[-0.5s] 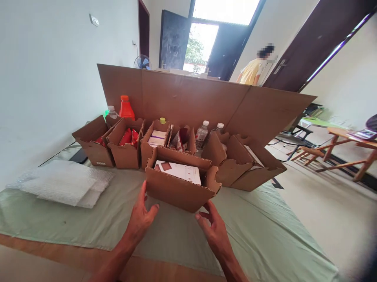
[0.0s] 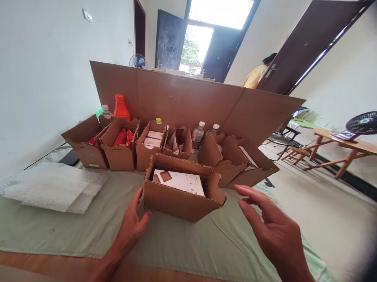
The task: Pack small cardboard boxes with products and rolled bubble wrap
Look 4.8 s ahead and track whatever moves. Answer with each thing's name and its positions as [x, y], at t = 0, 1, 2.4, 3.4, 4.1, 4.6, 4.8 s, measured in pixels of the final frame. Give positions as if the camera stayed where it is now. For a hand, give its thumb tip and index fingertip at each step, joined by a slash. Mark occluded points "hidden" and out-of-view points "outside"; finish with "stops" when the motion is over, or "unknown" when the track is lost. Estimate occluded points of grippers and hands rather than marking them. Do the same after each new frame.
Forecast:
bubble wrap strip: hidden hidden [39, 185] [137, 252] [127, 229] [119, 230] [120, 229]
left hand: [148, 210]/[143, 188] [150, 210]/[148, 192] [51, 232]/[66, 223] [135, 234]/[136, 214] [122, 213]/[114, 194] [103, 260]/[111, 243] [101, 252]/[108, 236]
right hand: [239, 201]/[235, 189] [181, 183]/[176, 172] [63, 193]/[54, 192] outside outside [117, 253]/[113, 244] [132, 249]/[130, 231]

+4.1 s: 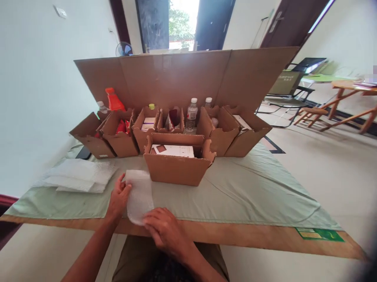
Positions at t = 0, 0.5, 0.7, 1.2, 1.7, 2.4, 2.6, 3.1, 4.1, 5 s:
bubble wrap strip: [139, 196] [134, 198] [135, 198] [135, 198] [135, 197] [131, 216] [134, 222] [143, 217] [202, 153] [199, 154]
left hand: [133, 185]/[125, 174] [125, 216]/[130, 207] [124, 213]/[127, 203] [128, 217]/[127, 204] [127, 205]/[132, 199] [127, 216]/[134, 211] [129, 220]/[137, 213] [148, 230]/[141, 208] [150, 213]/[153, 206] [160, 171]/[153, 158]
right hand: [146, 229]/[142, 229] [135, 213]/[131, 208] [146, 210]/[143, 199] [141, 219]/[135, 219] [144, 211]/[136, 206] [135, 221]/[131, 220] [145, 213]/[145, 205] [135, 234]/[139, 214] [205, 146]/[205, 144] [196, 176]/[199, 164]

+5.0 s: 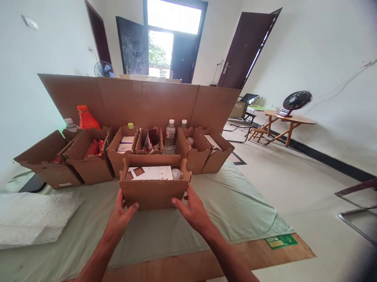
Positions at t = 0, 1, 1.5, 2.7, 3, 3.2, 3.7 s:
cardboard box with white carton: [155, 183] [184, 210] [173, 201] [186, 185] [178, 176] [176, 164] [171, 147]
right hand: [175, 199]/[177, 185] [219, 203]/[208, 191] [200, 178]/[192, 170] unknown

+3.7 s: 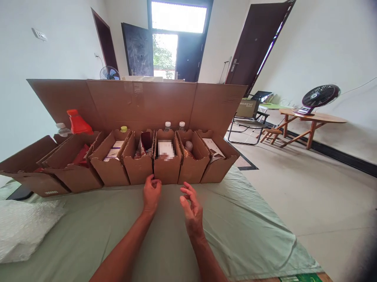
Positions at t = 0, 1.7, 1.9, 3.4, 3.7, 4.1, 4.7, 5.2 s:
cardboard box with red-and-white packets: [139, 157] [175, 249] [169, 226] [174, 184] stops
bubble wrap strip: hidden hidden hidden [2, 221] outside [39, 255] [88, 246] [84, 247]
left hand: [159, 178]/[156, 174] [121, 278]/[123, 237] [131, 263]/[132, 228] unknown
right hand: [182, 196]/[180, 190] outside/[221, 251] [193, 257]/[196, 238] [45, 240]/[32, 236] [35, 246]/[23, 236] outside outside outside/[100, 261]

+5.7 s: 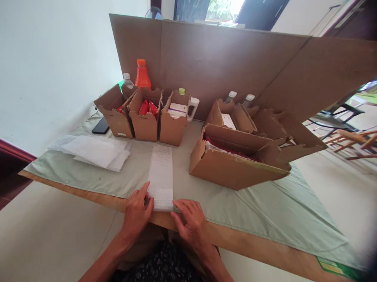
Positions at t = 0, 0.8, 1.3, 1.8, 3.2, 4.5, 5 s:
bubble wrap strip: [161, 180] [161, 186] [159, 186] [158, 182] [167, 204] [306, 149] [265, 147]
left hand: [150, 196]/[149, 183] [149, 206]/[153, 194] [152, 211]/[157, 200] [152, 193]/[153, 184] [165, 204]/[167, 197] [188, 194]/[189, 190] unknown
right hand: [174, 211]/[170, 202] [175, 205]/[169, 199] [167, 209]/[159, 203] [169, 205]/[162, 194] [184, 218]/[178, 201] [322, 150]/[316, 142] [271, 143]/[270, 145]

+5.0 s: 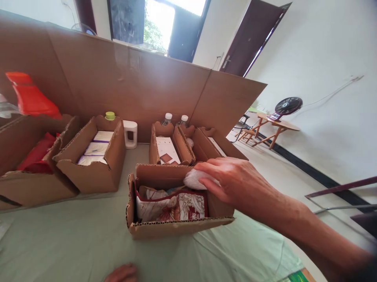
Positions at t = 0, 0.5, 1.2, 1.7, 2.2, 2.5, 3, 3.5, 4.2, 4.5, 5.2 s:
cardboard box with red-and-white packets: [177, 204] [177, 204] [180, 211] [179, 204] [181, 202] [176, 206] [174, 208] [142, 259] [151, 220] [151, 220] [140, 205]
bubble wrap strip: [199, 180] [200, 178] [180, 195] [182, 193] [183, 191] [153, 229] stops
right hand: [203, 176]/[203, 178] [205, 177]/[201, 176] [191, 192]/[188, 193] unknown

